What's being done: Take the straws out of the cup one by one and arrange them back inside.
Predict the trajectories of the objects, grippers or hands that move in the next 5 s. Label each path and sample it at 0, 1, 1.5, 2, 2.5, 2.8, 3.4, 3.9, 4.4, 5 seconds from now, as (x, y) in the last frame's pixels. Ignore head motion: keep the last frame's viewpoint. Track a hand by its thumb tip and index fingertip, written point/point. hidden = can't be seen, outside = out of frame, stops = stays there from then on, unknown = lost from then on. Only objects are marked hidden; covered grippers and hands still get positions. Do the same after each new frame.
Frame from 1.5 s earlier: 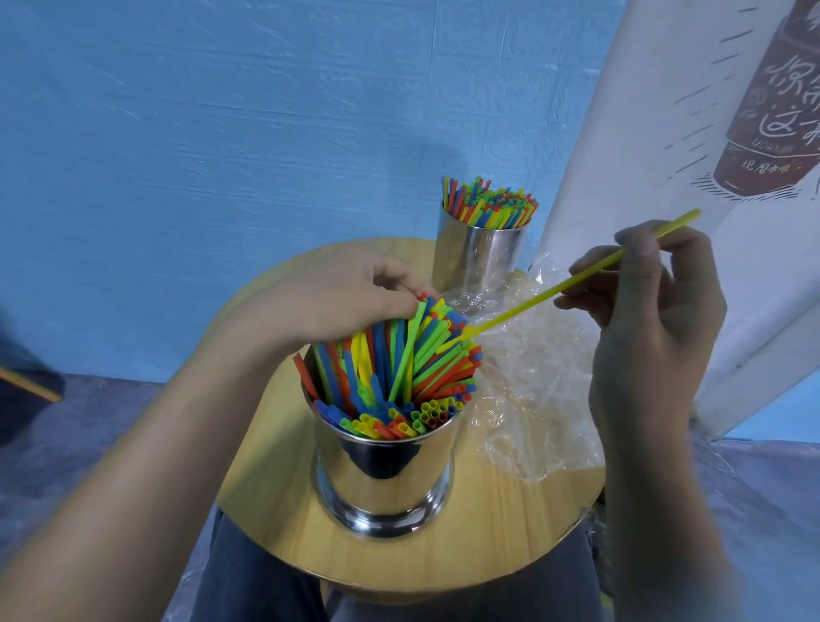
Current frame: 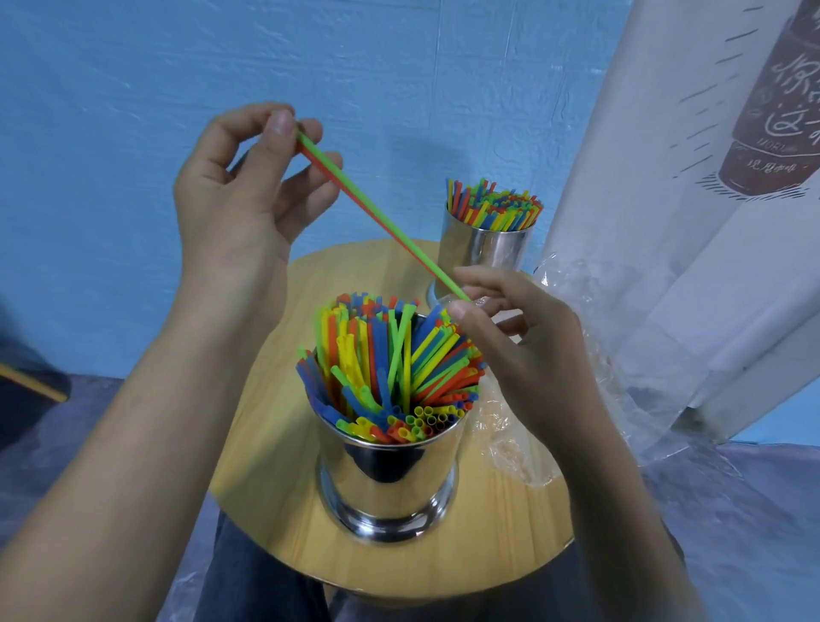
green and red straw pair: (379, 215) (571, 282) (464, 325) hidden hidden hidden hidden hidden hidden hidden
blue straw: hidden hidden hidden hidden hidden hidden (404, 290) (415, 238) (529, 268) (488, 298)
left hand: (285, 121)/(289, 125) (405, 297)/(429, 300) (411, 306)/(423, 307) (421, 290)/(423, 293) (434, 267)/(442, 262) (433, 290)/(447, 268) (416, 248)/(420, 236) (302, 166)/(299, 166) (402, 280)/(404, 282) (422, 302)/(426, 301)
right hand: (461, 301)/(451, 277) (610, 253)/(582, 275) (475, 299)/(471, 287) (453, 314)/(450, 326) (436, 302)/(429, 294) (418, 313)/(411, 318) (413, 331)/(419, 322) (466, 288)/(449, 274) (573, 251)/(552, 255) (478, 295)/(515, 240)

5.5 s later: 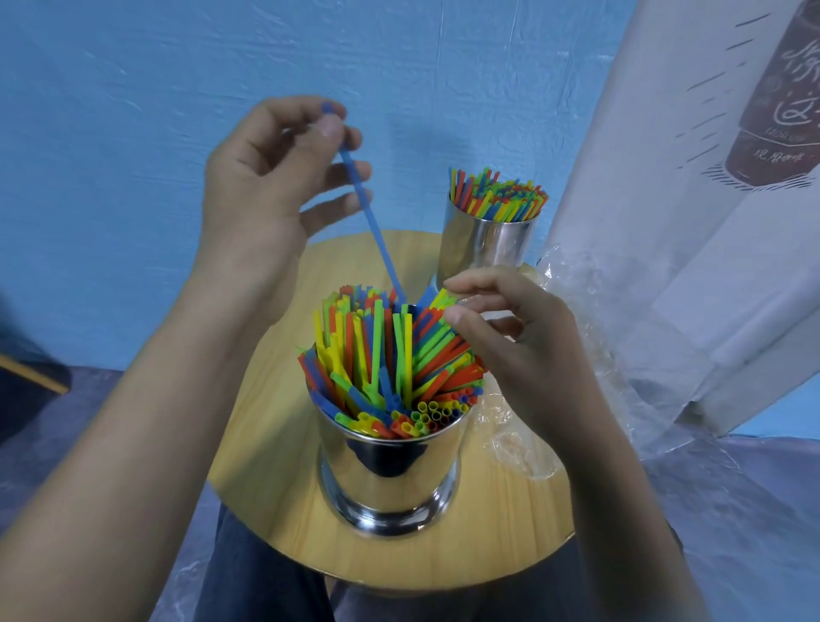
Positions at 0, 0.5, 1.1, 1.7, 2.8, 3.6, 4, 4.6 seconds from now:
blue straw: (368, 212) (389, 219) (599, 285) (458, 330) hidden hidden hidden hidden
yellow and blue straw pair: hidden hidden hidden hidden (371, 194) (443, 277) (478, 318) (449, 339)
left hand: (333, 133)/(340, 126) (306, 162)/(303, 171) (421, 303)/(440, 292) (434, 306)/(433, 304) (287, 116)/(296, 121) (418, 291)/(440, 268) (446, 312)/(455, 308) (459, 309)/(461, 301)
right hand: (454, 306)/(446, 290) (492, 284)/(481, 268) (704, 236)/(661, 263) (468, 298)/(478, 289) (469, 290)/(453, 266) unknown

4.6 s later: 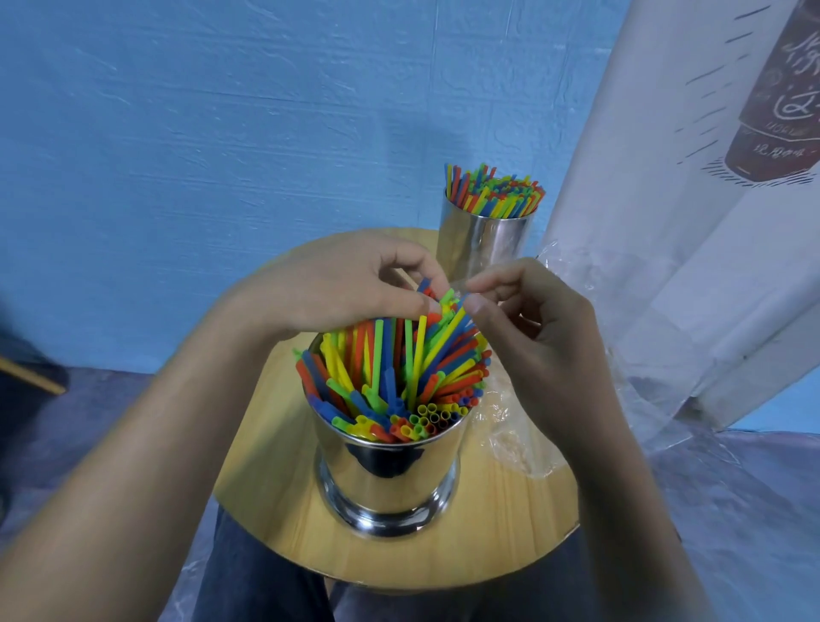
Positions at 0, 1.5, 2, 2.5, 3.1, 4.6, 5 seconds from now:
green straw: hidden (374, 199) (503, 237) (539, 291) hidden hidden hidden
left hand: (454, 308)/(456, 299) (320, 121)/(299, 99) (387, 224)/(373, 231) (426, 304)/(450, 292) (429, 313)/(448, 307) (453, 314)/(449, 298) (423, 318)/(437, 295)
right hand: (472, 298)/(464, 297) (467, 294)/(451, 276) (578, 242)/(564, 246) (616, 237)/(602, 241) (470, 297)/(454, 309) (454, 296)/(456, 306) (459, 298)/(459, 309)

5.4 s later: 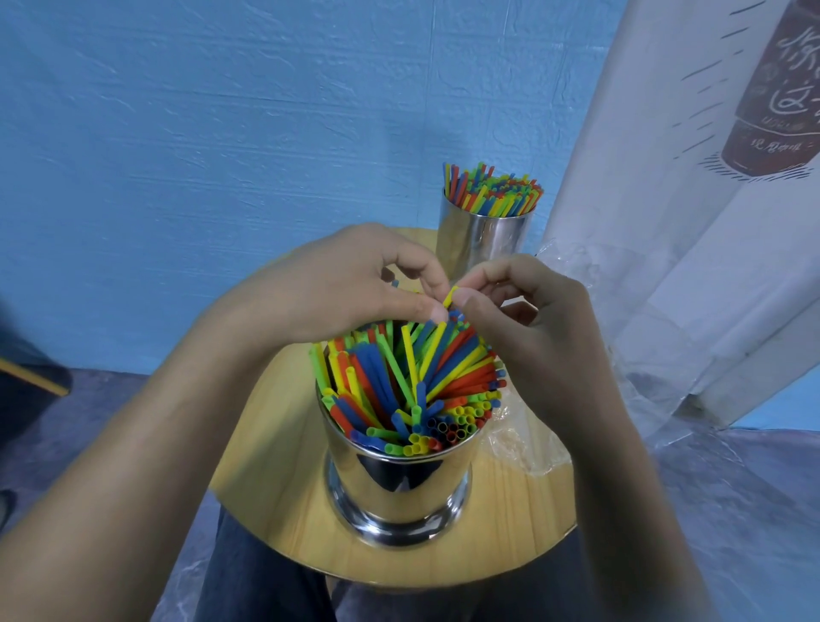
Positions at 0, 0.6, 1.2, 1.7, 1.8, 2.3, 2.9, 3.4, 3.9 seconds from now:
yellow straw: (436, 336) (391, 197) (565, 266) (478, 310) (468, 314) hidden hidden hidden hidden
blue straw pair: hidden hidden hidden hidden hidden hidden (425, 312) (434, 291) (453, 263)
left hand: (462, 319)/(455, 309) (347, 123)/(352, 127) (440, 302)/(453, 272) (433, 314)/(432, 307) (433, 317)/(432, 305) (445, 314)/(445, 312) (459, 286)/(452, 281) (457, 258)/(456, 247) (469, 261)/(485, 238)
right hand: (462, 292)/(457, 296) (467, 287)/(450, 283) (654, 229)/(627, 245) (498, 274)/(496, 277) (482, 281)/(503, 265) (467, 302)/(458, 304) (462, 304)/(454, 312) (438, 299)/(433, 302) (435, 294)/(434, 308)

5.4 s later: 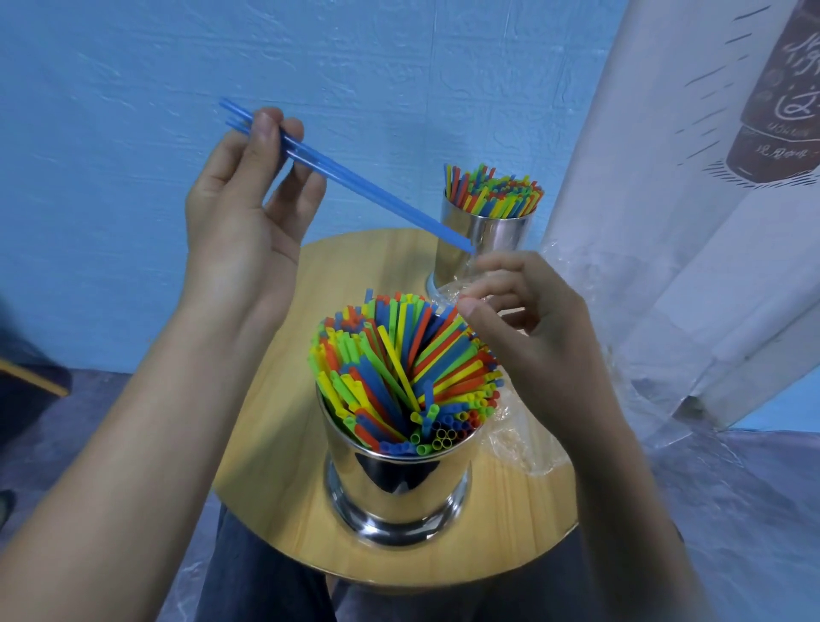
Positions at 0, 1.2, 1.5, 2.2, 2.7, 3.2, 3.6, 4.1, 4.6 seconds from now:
blue straw pair: (347, 177) (544, 258) (514, 308) (451, 342) hidden hidden hidden hidden hidden
green and yellow straw pair: hidden hidden hidden hidden (411, 307) (375, 219) (372, 213) (492, 244) (543, 300)
left hand: (277, 130)/(282, 131) (418, 282)/(427, 265) (400, 313)/(417, 309) (424, 305)/(426, 303) (432, 278)/(426, 277) (345, 135)/(357, 127) (287, 141)/(291, 137) (363, 229)/(370, 236) (408, 319)/(428, 311)

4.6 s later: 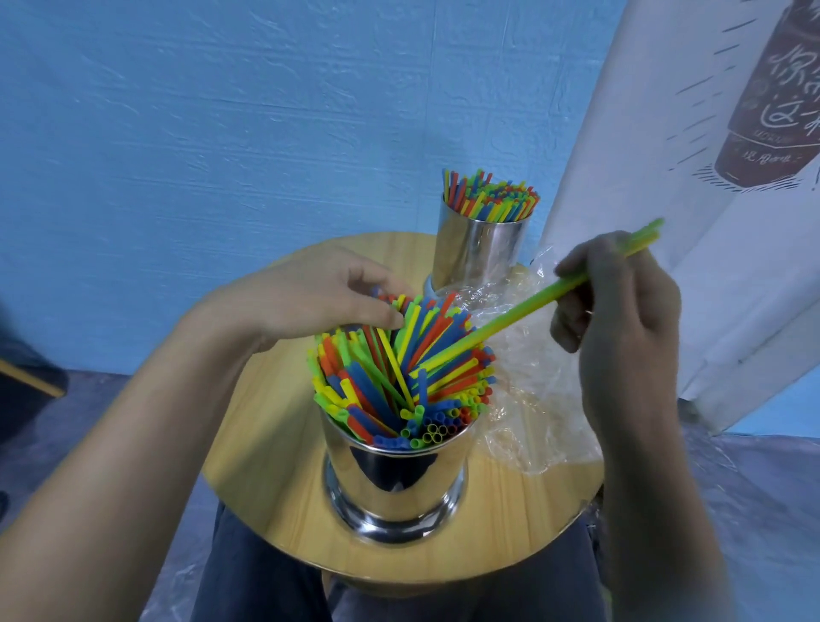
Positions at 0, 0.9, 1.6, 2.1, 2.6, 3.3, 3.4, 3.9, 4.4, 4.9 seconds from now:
green and yellow straw pair: (538, 300) (463, 317) hidden hidden hidden hidden hidden hidden hidden hidden
red straw: hidden hidden (410, 306) (414, 309) (343, 204) (515, 253) (540, 261) (466, 306) (430, 339) hidden
red straw: hidden hidden hidden hidden hidden hidden hidden hidden (400, 277) (395, 297)
left hand: (407, 318)/(426, 311) (414, 300)/(409, 289) (425, 280)/(434, 264) (438, 282)/(434, 271) (292, 129)/(285, 105) (397, 278)/(393, 270) (414, 309)/(415, 302) (404, 310)/(404, 303) (406, 296)/(411, 284) (412, 273)/(407, 261)
right hand: (599, 244)/(568, 281) (466, 298)/(484, 265) (461, 289)/(457, 304) (465, 292)/(451, 302) (460, 291)/(445, 276) (549, 246)/(534, 241) (580, 236)/(561, 246) (465, 295)/(485, 242) (460, 290)/(460, 298) (455, 300)/(448, 310)

